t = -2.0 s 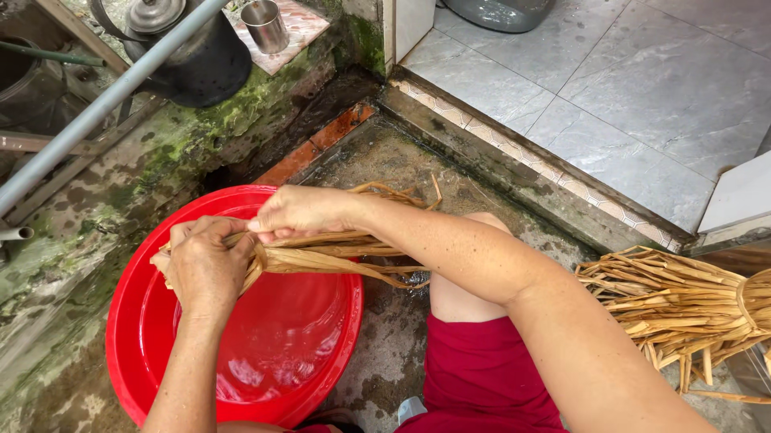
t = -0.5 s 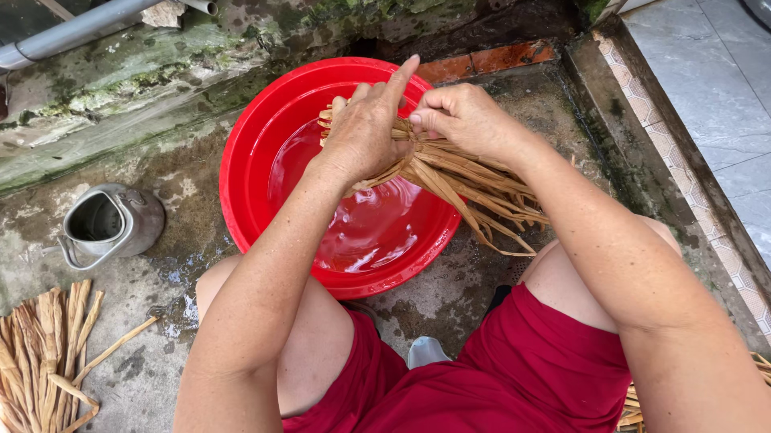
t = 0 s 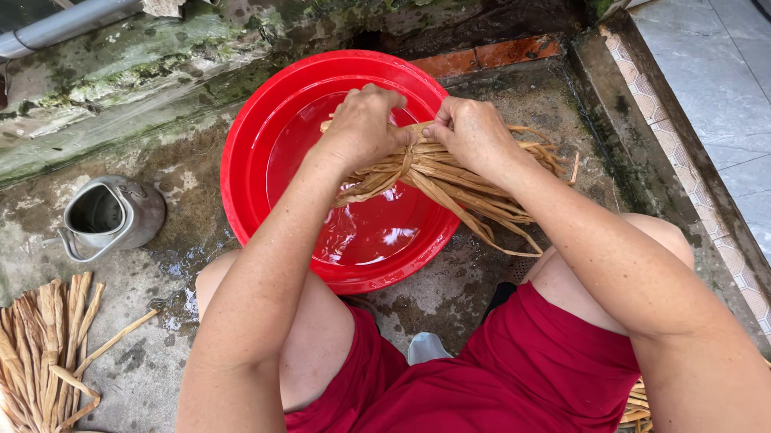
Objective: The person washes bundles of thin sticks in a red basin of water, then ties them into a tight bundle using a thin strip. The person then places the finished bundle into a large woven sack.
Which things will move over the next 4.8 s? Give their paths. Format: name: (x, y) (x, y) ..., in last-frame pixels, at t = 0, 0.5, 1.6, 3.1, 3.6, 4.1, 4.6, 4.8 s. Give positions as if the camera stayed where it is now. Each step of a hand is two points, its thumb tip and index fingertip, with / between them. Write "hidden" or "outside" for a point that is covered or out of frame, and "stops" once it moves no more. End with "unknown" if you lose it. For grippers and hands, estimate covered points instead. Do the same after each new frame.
bundle of tan dried stalks: (434, 171) (439, 180) (458, 162) (484, 115) (495, 163) (494, 173) (498, 184) (500, 186)
left hand: (413, 147)/(401, 104) (420, 163)/(392, 150) (430, 142)/(418, 137) (497, 163)/(461, 30) (509, 124)/(487, 60) (505, 167)/(474, 15) (508, 157)/(496, 95) (509, 155)/(499, 102)
right hand: (427, 130)/(443, 131) (430, 159)/(435, 157) (448, 150)/(449, 156) (458, 183)/(496, 5) (445, 110)/(485, 85) (452, 100)/(480, 70) (435, 116)/(469, 109) (448, 95)/(478, 102)

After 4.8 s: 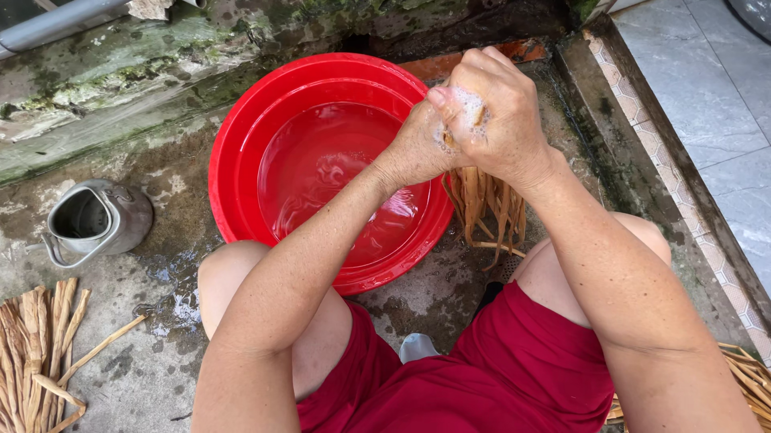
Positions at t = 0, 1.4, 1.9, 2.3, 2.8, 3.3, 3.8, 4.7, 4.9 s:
bundle of tan dried stalks: (484, 186) hidden (479, 173) (450, 138) (408, 89) (346, 71) (433, 113) (515, 161) (520, 167)
single thin tan stalk strip: hidden hidden hidden hidden (479, 134) (562, 153) (664, 81) (518, 59) (520, 63)

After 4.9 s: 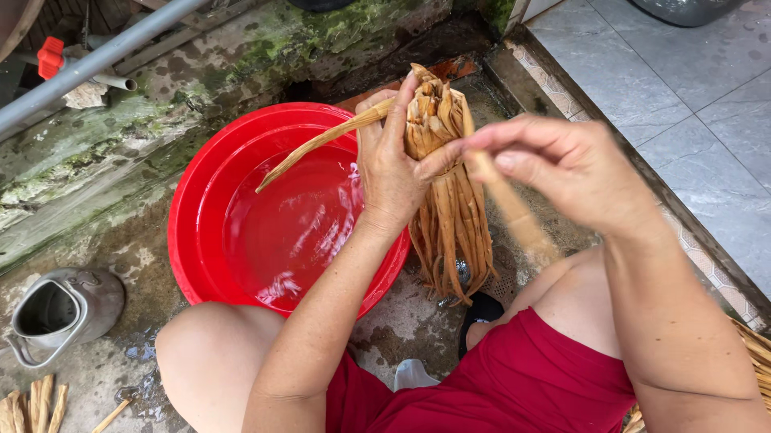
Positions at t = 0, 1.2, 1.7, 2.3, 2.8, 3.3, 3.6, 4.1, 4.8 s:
bundle of tan dried stalks: (446, 186) (457, 178) (449, 171) (431, 178) (466, 195) (472, 191) (480, 186) (477, 181) (460, 186)
single thin tan stalk strip: (416, 96) (450, 105) (459, 106) (399, 133) (455, 139) (451, 145) (477, 142) (466, 174) (425, 171)
left hand: (461, 148)/(409, 75) (444, 163)/(439, 121) (382, 154)/(354, 130) (378, 137)/(392, 135) (441, 164)/(459, 163) (459, 173)/(473, 183) (484, 168)/(500, 166) (450, 199)/(469, 202) (374, 173)/(395, 176)
right hand: (496, 161)/(472, 140) (431, 134)/(440, 106) (459, 111)/(450, 103) (431, 124)/(418, 121) (478, 85)/(466, 99) (499, 59)/(479, 60) (519, 40)/(501, 60) (516, 39)/(500, 60) (485, 71)/(472, 95)

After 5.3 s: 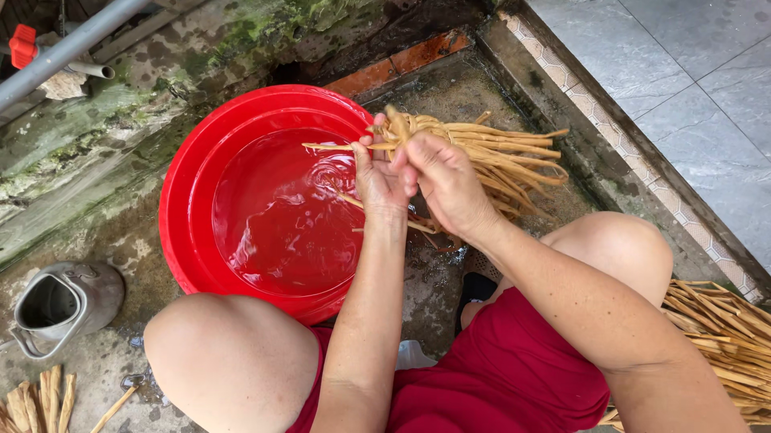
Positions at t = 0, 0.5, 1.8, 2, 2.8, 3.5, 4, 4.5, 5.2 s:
bundle of tan dried stalks: (464, 150) (438, 177) (461, 224) (463, 217) (469, 225) (468, 227) (467, 224) (461, 221) (460, 206)
single thin tan stalk strip: (388, 144) (401, 171) (431, 207) (429, 196) (435, 204) (434, 204) (434, 202) (425, 197) (425, 176)
left hand: (351, 147)/(373, 140) (348, 152)/(363, 145) (427, 180)/(434, 185) (421, 173)/(426, 181) (428, 195)/(421, 188) (426, 188)/(418, 183) (425, 189)/(420, 182) (411, 181)/(409, 172) (392, 174)/(400, 179)
right hand: (416, 139)/(405, 161) (445, 118)/(431, 132) (422, 162)/(423, 158) (431, 167)/(434, 162) (437, 192)/(432, 184) (436, 189)/(435, 180) (436, 189)/(434, 185) (433, 187)/(433, 183) (458, 157)/(450, 160)

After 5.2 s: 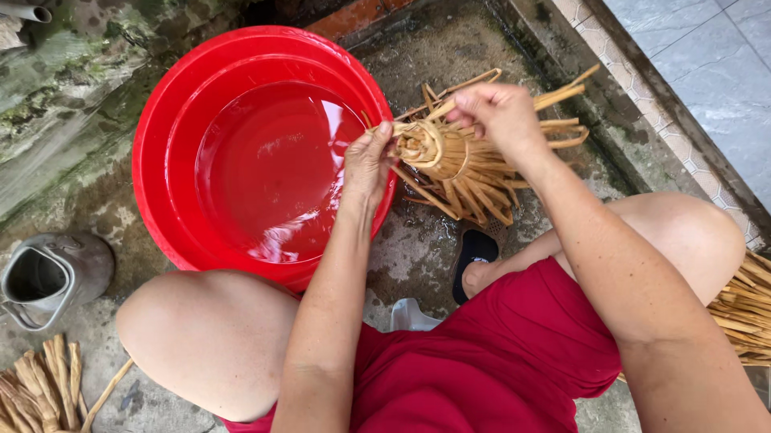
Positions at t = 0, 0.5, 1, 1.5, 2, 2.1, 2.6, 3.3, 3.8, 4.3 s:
bundle of tan dried stalks: (460, 159) (479, 162) (490, 159) (511, 161) (516, 149) (524, 148) (529, 151) (519, 152) (507, 132) (458, 110)
single thin tan stalk strip: (422, 126) (454, 125) (468, 115) (509, 123) (505, 105) (516, 105) (531, 114) (520, 114) (493, 82) (438, 11)
left hand: (385, 126)/(394, 131) (421, 129)/(438, 134) (432, 119)/(450, 110) (464, 128)/(484, 127) (455, 101)/(477, 99) (465, 102)/(485, 109) (487, 123)/(499, 144) (488, 147)/(482, 129) (525, 118)/(494, 58) (466, 56)/outside
right hand: (458, 103)/(450, 107) (478, 86)/(464, 100) (500, 61)/(487, 81) (540, 49)/(533, 73) (565, 17)/(556, 46) (569, 19)/(564, 47) (569, 22)/(566, 46) (571, 27)/(559, 48) (540, 4)/outside (458, 93)/outside

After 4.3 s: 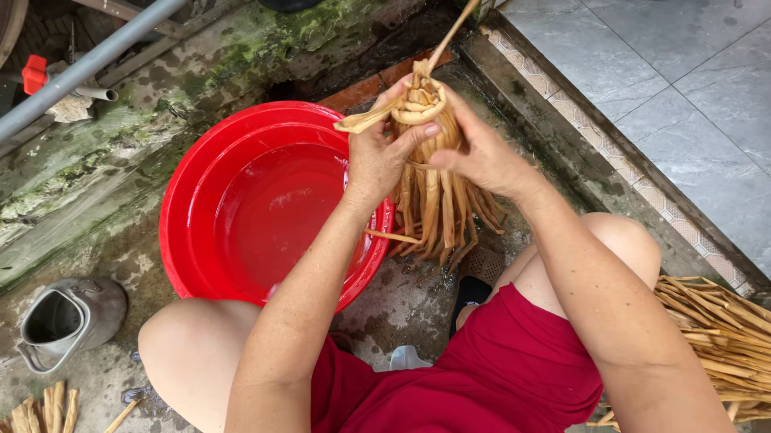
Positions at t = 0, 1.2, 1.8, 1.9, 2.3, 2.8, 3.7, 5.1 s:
bundle of tan dried stalks: (434, 168) (334, 130) (295, 94) (308, 83) (310, 96) (283, 115) (291, 113) (349, 127)
single thin tan stalk strip: (413, 96) (253, 53) hidden hidden hidden hidden hidden hidden
left hand: (437, 127)/(410, 74) (337, 145)/(310, 97) (266, 131)/(219, 63) (314, 155)/(258, 73) (292, 106)/(275, 74) (237, 136)/(225, 71) (325, 168)/(273, 67) (297, 159)/(286, 104)
right hand: (430, 155)/(439, 81) (331, 162)/(352, 42) (326, 150)/(340, 58) (330, 137)/(344, 44) (338, 158)/(350, 20) (299, 155)/(303, 75) (279, 115)/(290, 64) (265, 72)/(306, 17)

